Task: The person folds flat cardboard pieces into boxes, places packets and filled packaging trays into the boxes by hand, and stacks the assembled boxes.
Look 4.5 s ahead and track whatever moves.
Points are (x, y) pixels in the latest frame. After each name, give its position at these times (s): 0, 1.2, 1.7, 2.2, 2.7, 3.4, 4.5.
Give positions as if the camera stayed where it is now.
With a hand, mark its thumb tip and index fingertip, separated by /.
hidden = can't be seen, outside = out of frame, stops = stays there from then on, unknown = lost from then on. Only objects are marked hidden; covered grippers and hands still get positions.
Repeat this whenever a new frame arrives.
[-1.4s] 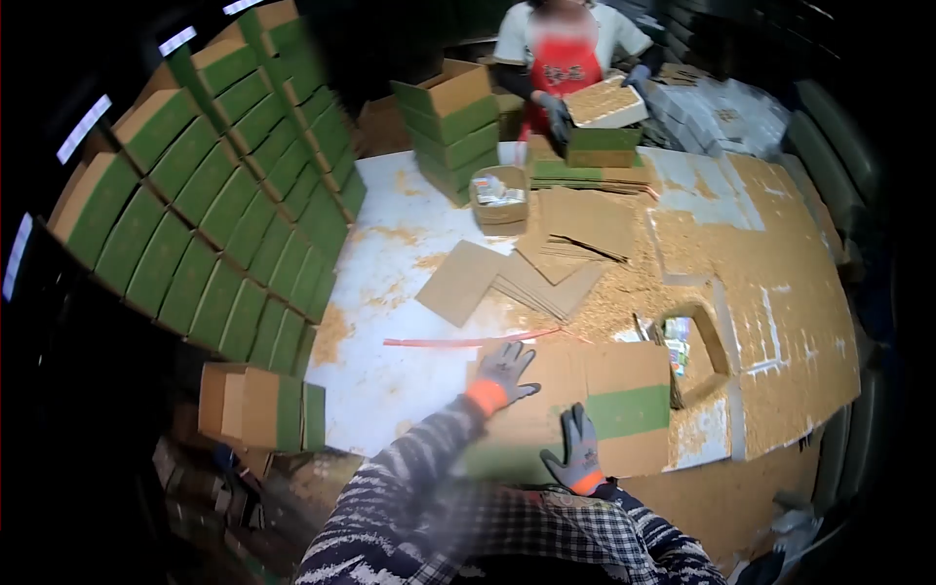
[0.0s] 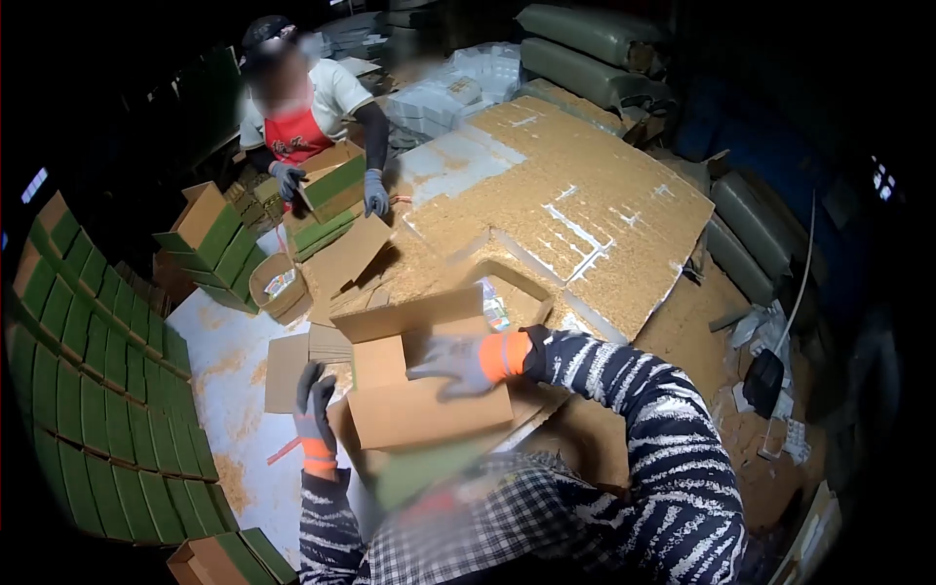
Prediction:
green and brown cardboard box: (424, 380) (437, 388) (447, 422) (425, 385) (425, 385) (425, 385) (398, 411)
white foam tray filled with husks: (603, 290) (606, 261) (389, 367) (410, 381) (445, 339) (445, 339) hidden
brown cardboard sheet: (288, 373) (288, 373) (288, 373) (288, 373) (273, 386) (416, 332) (386, 424)
left hand: (322, 388)/(322, 370) (363, 406)/(344, 367) (355, 394)/(352, 376) (327, 396)/(320, 389) (276, 417)/(259, 405) (380, 410)/(387, 389) (342, 447)/(343, 429)
right hand: (444, 397)/(408, 371) (642, 298)/(650, 280) (457, 339)/(454, 272) (474, 363)/(478, 355) (480, 283)/(477, 279) (485, 310)/(470, 301) (447, 383)/(441, 340)

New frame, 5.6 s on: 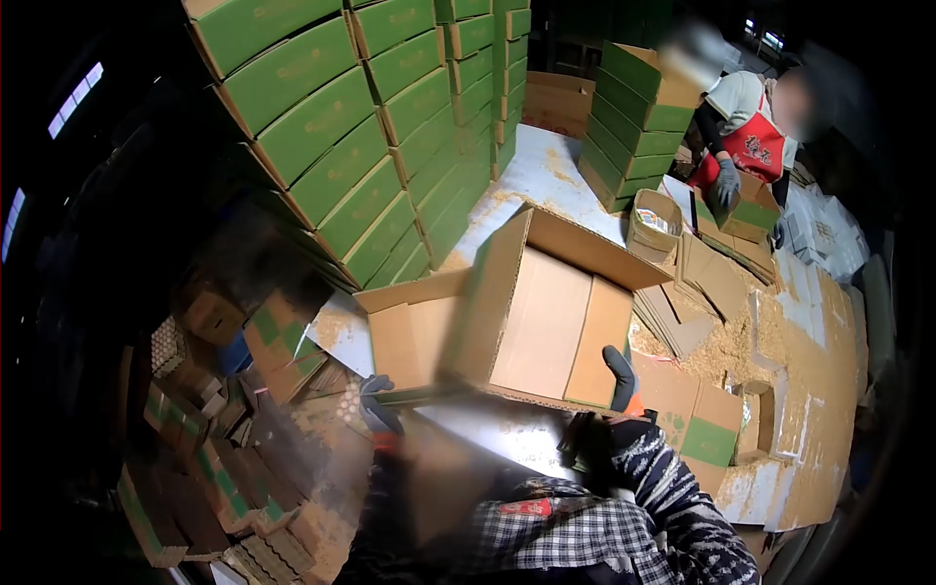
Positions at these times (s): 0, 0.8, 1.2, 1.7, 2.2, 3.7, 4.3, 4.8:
green and brown cardboard box: (548, 319) (517, 293) stops
green and brown cardboard box: (684, 417) (684, 417) (726, 445) (804, 466) (797, 463) (763, 425) (714, 431) (712, 403)
white foam tray filled with husks: hidden hidden (793, 421) (793, 421) (793, 421) (796, 417) (828, 392) (721, 399)
brown cardboard sheet: (538, 325) (508, 295) (528, 297) stops
left hand: (377, 394)/(382, 383) (414, 334)/(419, 319) (626, 452)/(644, 427) (734, 423)/(737, 398) (749, 363)/(750, 359) (731, 383)/(736, 357) (715, 375)/(707, 347) (684, 390)/(694, 344)
right hand: (611, 348)/(601, 322) (582, 323)/(589, 299) (642, 466)/(662, 431) (773, 431)/(793, 405) (757, 477)/(756, 468) (780, 433)/(777, 450) (831, 425)/(837, 408) (739, 433)/(744, 408)

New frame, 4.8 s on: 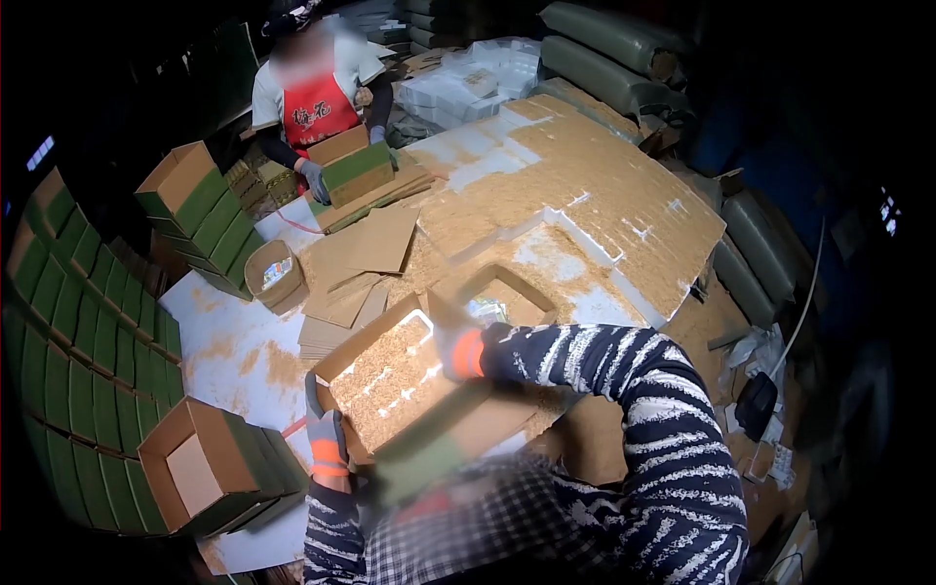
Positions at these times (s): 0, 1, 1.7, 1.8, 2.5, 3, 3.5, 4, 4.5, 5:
green and brown cardboard box: (395, 383) (453, 398) (453, 398) (453, 398) (449, 380) (377, 408) (174, 469) stops
green and brown cardboard box: hidden hidden hidden hidden (330, 473) (330, 473) (330, 473) (361, 455) (384, 453) (374, 473)
white foam tray filled with husks: (388, 380) (457, 391) (457, 391) (457, 391) hidden hidden hidden hidden hidden hidden
brown cardboard sheet: (333, 336) (342, 320) (351, 332) (415, 320) (439, 396) (344, 438) (166, 488) (153, 479) stops
small colourful packet: hidden (489, 305) (533, 261) (523, 298) (468, 396) (360, 435) (177, 485) (165, 488) stops
left hand: (338, 417)/(313, 374) (362, 324)/(344, 307) (317, 378)/(322, 355) (395, 422)/(409, 406) (389, 430)/(376, 401) (300, 457)/(307, 419) (213, 528)/(206, 523) (357, 480)/(338, 459) (374, 410)/(355, 381) (328, 386)/(321, 363)
right hand: (456, 370)/(444, 341) (496, 329)/(495, 325) (550, 289)/(542, 274) (542, 325)/(536, 310) (507, 350)/(500, 309) (420, 383)/(415, 320) (186, 465)/(187, 410) (399, 439)/(385, 398) (422, 356)/(417, 306) (470, 413)/(451, 413)

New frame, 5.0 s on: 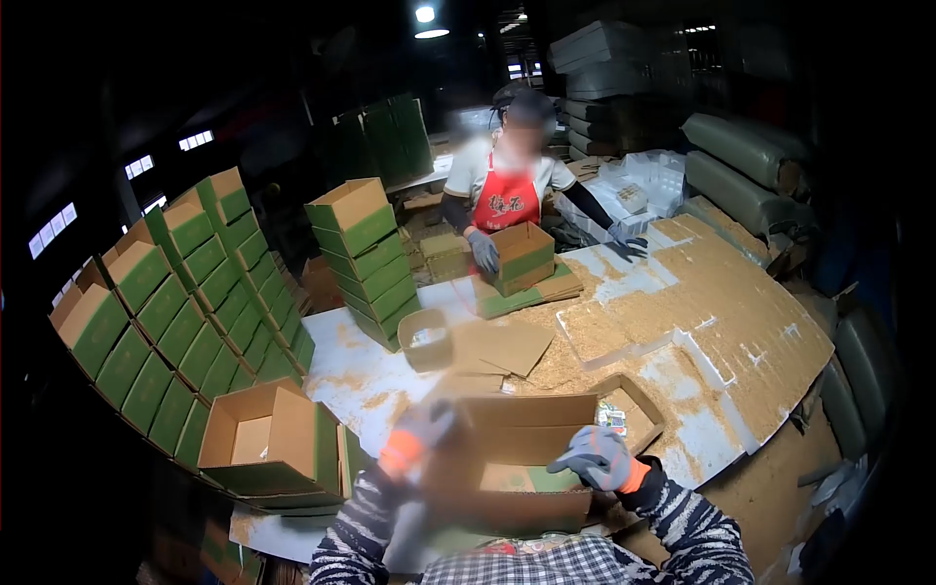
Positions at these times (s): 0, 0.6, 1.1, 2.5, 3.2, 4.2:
green and brown cardboard box: (512, 461) (542, 453) (561, 448) (537, 468) (547, 445) (538, 443)
white foam tray filled with husks: hidden hidden hidden (528, 426) (540, 455) (540, 455)
brown cardboard sheet: hidden hidden hidden (450, 410) (450, 410) (483, 375)
small colourful packet: hidden hidden hidden hidden (616, 416) (643, 366)
left hand: (464, 428)/(463, 411) (464, 447)/(463, 424) (524, 498)/(538, 478) (482, 443)/(460, 414) (456, 438)/(456, 413) (438, 393)/(443, 379)
right hand: (571, 474)/(557, 470) (545, 478)/(532, 449) (567, 508)/(556, 501) (568, 423)/(575, 379) (617, 420)/(622, 405) (650, 384)/(648, 369)

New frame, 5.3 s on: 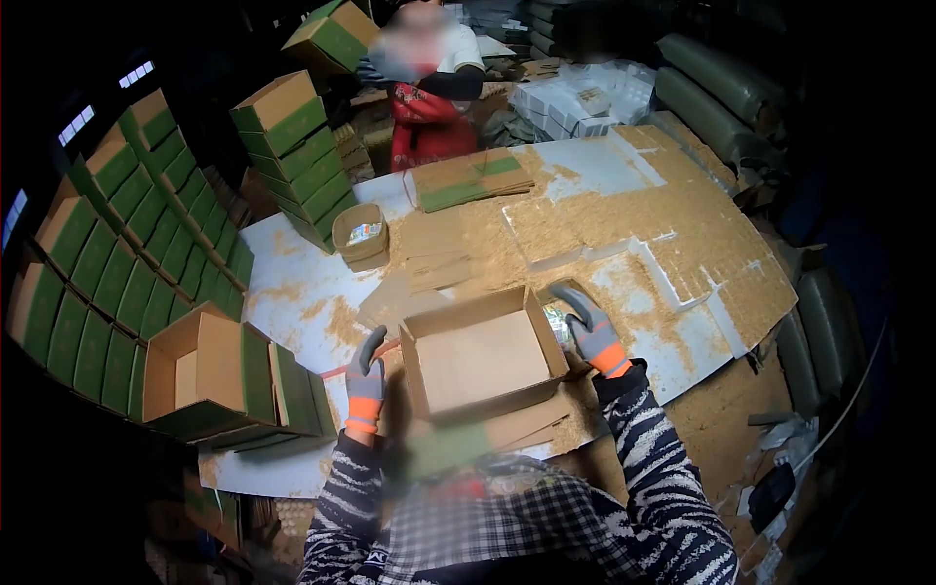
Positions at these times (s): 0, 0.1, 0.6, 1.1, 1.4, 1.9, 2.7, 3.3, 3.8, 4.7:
green and brown cardboard box: (480, 355) (482, 355) (425, 362) (178, 347) stops
green and brown cardboard box: hidden hidden hidden (372, 409) (372, 409) (465, 386) (556, 361) (514, 324) (504, 358) (476, 357)
white foam tray filled with husks: hidden hidden hidden hidden hidden (680, 267) (680, 267) (680, 267) (680, 267) (562, 268)
brown cardboard sheet: (481, 361) (482, 361) (401, 370) (161, 363) (154, 359) stops
left hand: (389, 363)/(382, 329) (403, 376)/(399, 358) (364, 381)/(366, 353) (187, 430)/(177, 425) (218, 446)/(190, 448) (420, 393)/(408, 374) (446, 334)/(450, 321) (353, 355)/(368, 338) (444, 407)/(448, 398) (409, 338)/(398, 323)
right hand: (559, 333)/(542, 305) (553, 334)/(558, 298) (485, 350)/(490, 302) (190, 356)/(221, 311) (324, 361)/(330, 323) (459, 413)/(463, 370) (498, 397)/(490, 388) (517, 339)/(513, 302) (658, 299)/(661, 295) (626, 291)/(625, 266)

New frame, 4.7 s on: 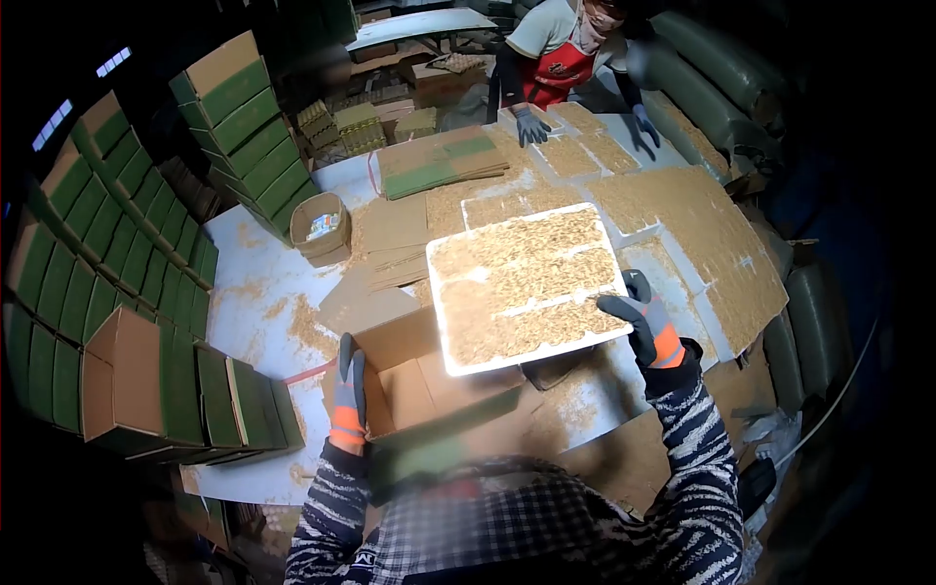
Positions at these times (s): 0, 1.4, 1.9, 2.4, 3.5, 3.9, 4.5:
green and brown cardboard box: (431, 383) (412, 383) (412, 383) (412, 383) (412, 383) (412, 383) (444, 384)
white foam tray filled with husks: (529, 288) (435, 383) (435, 383) (435, 383) (435, 383) hidden hidden
white foam tray filled with husks: (743, 304) (734, 335) (711, 318) (705, 324) stops
white foam tray filled with husks: hidden (680, 290) (657, 268) stops
brown cardboard sheet: (366, 304) hidden hidden (268, 333) (415, 381) (422, 407) (414, 415)
red plastic strap: (307, 374) (334, 342) (305, 351) (275, 363) (327, 444) (343, 452) (371, 442)
left hand: (360, 359)/(350, 339) (335, 340)/(318, 316) (301, 344)/(283, 331) (253, 368)/(245, 358) (393, 431)/(403, 423) (321, 442)/(320, 420) (386, 435)/(362, 420)
right hand: (606, 319)/(606, 290) (704, 344)/(723, 337) (681, 331)/(689, 314) (533, 352)/(532, 338) (494, 355)/(463, 353) (464, 353)/(434, 332) (457, 380)/(454, 332)

